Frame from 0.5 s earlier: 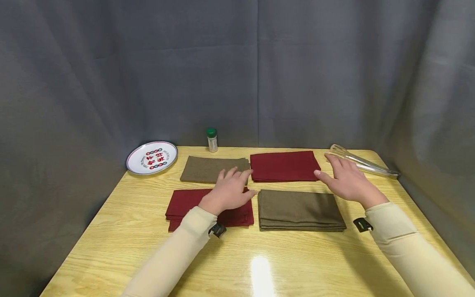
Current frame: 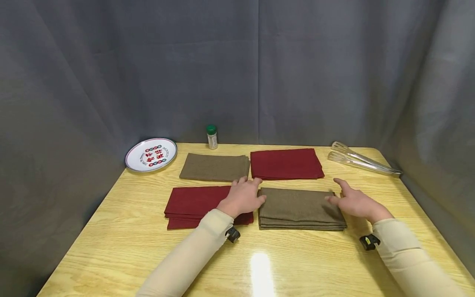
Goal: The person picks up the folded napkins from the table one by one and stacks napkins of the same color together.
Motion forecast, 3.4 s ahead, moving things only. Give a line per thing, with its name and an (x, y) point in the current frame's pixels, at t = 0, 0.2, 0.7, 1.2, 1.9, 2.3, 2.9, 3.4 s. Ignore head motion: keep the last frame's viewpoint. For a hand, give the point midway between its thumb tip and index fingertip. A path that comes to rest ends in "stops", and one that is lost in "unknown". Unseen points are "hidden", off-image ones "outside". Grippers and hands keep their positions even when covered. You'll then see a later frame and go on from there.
folded olive-brown napkin: (301, 209) (301, 209) (301, 209) (302, 210) (295, 197) (272, 179) (232, 162) (217, 157)
left hand: (264, 186) (264, 188) (267, 194) (271, 192) (260, 186) (239, 169) (205, 151) (194, 143)
right hand: (325, 185) (324, 185) (318, 196) (324, 196) (320, 182) (300, 167) (261, 150) (247, 148)

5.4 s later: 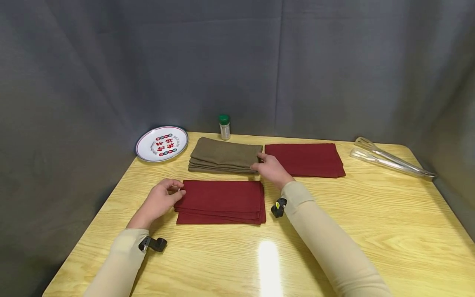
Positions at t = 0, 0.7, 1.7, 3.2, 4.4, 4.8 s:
folded dark red napkin: (221, 201) (221, 201) (221, 204) (222, 208) (244, 200) (263, 186)
left hand: (189, 187) (191, 191) (188, 191) (194, 195) (215, 190) (232, 176)
right hand: (255, 158) (254, 177) (257, 195) (257, 196) (278, 189) (299, 177)

